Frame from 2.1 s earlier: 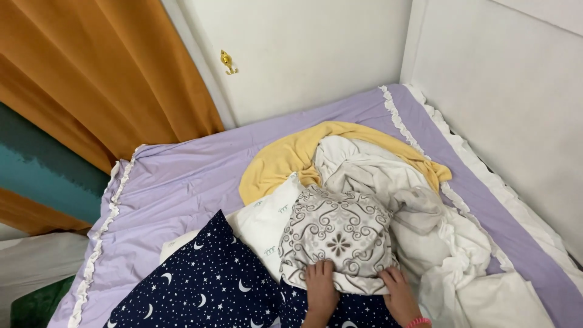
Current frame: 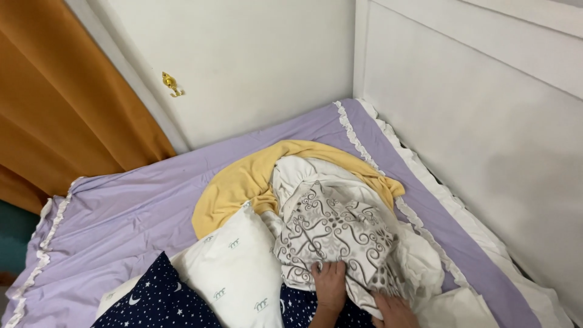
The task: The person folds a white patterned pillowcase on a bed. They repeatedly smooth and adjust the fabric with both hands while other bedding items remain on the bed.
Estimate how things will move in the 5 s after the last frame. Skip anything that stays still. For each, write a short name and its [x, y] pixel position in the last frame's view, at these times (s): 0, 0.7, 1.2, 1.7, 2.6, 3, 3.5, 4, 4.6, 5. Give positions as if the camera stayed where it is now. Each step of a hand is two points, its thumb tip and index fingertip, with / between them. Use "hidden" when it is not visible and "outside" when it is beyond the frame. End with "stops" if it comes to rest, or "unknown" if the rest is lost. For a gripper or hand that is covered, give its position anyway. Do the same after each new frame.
white pillowcase with gray swirl pattern: [335, 244] [338, 248] [346, 246] [350, 254] [336, 247] [337, 248] [317, 250] [345, 277] [326, 273] [318, 255]
navy moon-and-star pillow: [317, 310] [325, 317] [342, 317] outside [347, 312] [349, 312] outside outside outside outside
left hand: [341, 271]/[342, 267] [338, 280]/[338, 273] [339, 296]/[337, 287] [357, 300]/[347, 297] [300, 293]/[293, 281] unknown
right hand: outside/[378, 314] outside/[374, 309] [382, 303]/[372, 279] [364, 320]/[369, 280] [304, 322]/[308, 270] [322, 293]/[318, 278] [334, 283]/[337, 275] outside/[331, 302] [341, 288]/[331, 268] [320, 311]/[314, 288]

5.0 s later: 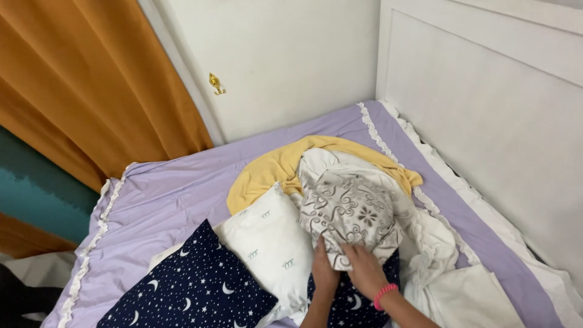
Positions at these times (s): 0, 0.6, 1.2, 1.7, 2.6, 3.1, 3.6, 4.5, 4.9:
white pillowcase with gray swirl pattern: [349, 219] [345, 223] [330, 227] [341, 211] [344, 226] [351, 231] [347, 228] [351, 230] [354, 224]
navy moon-and-star pillow: [353, 293] [354, 294] [346, 298] [364, 285] [331, 290] [335, 291] [326, 284] [345, 287] [343, 289]
left hand: [342, 254]/[319, 234] [332, 269]/[327, 258] [349, 280]/[333, 241] [338, 246]/[342, 230] [369, 274]/[357, 236] [362, 270]/[358, 253] [347, 253]/[352, 244] [352, 268]/[352, 248] [338, 262]/[341, 249]
right hand: [350, 264]/[345, 244] [340, 280]/[335, 268] [354, 280]/[349, 267] [396, 238]/[390, 221] [376, 268]/[372, 251] [388, 283]/[383, 264] [365, 285]/[370, 264] [390, 276]/[385, 257] [366, 274]/[372, 240]

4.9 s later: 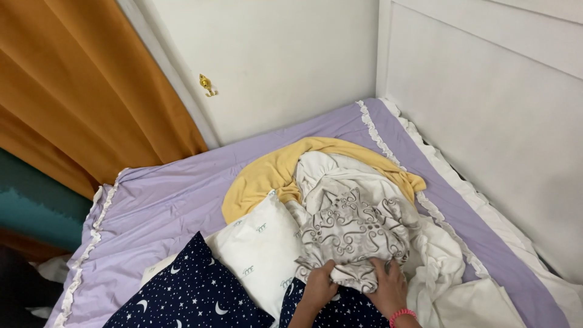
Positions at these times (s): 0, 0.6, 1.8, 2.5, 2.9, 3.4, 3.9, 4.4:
white pillowcase with gray swirl pattern: [352, 238] [349, 240] [367, 237] [345, 228] stops
navy moon-and-star pillow: [341, 309] [339, 308] [358, 304] [349, 293] stops
left hand: [335, 280]/[337, 267] [317, 279]/[313, 271] [353, 274]/[352, 267] [315, 273]/[312, 259] [306, 262]/[298, 251] [324, 260]/[319, 254] [333, 263]/[329, 254] [317, 259]/[315, 250]
right hand: [365, 291]/[370, 255] [340, 288]/[349, 248] [354, 273]/[361, 242] [348, 262]/[339, 234] [337, 277]/[331, 262] [333, 261]/[325, 244] [335, 264]/[331, 253] [331, 258]/[341, 227]

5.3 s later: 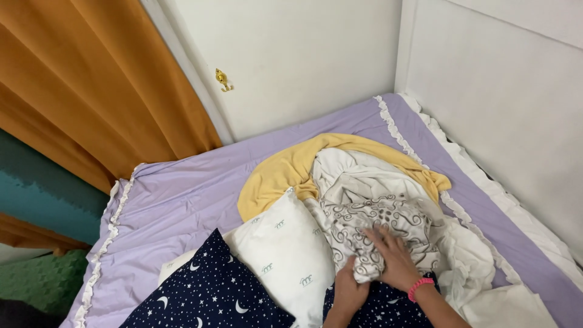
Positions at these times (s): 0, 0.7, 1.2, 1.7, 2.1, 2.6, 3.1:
white pillowcase with gray swirl pattern: [379, 235] [369, 237] [369, 238] [363, 241] [359, 241] [361, 240] [356, 242]
navy moon-and-star pillow: [383, 304] [385, 297] [383, 295] [375, 298] [371, 304] [371, 307] [375, 308]
left hand: [365, 271]/[361, 258] [349, 275]/[335, 257] [370, 286]/[364, 267] [348, 274]/[339, 263] [351, 277]/[322, 251] [354, 265]/[344, 253] [378, 271]/[362, 234]
right hand: [365, 271]/[366, 225] [360, 257]/[367, 234] [363, 258]/[364, 250] [389, 282]/[374, 259] [379, 291]/[364, 266] [394, 286]/[384, 264] [389, 278]/[379, 262]

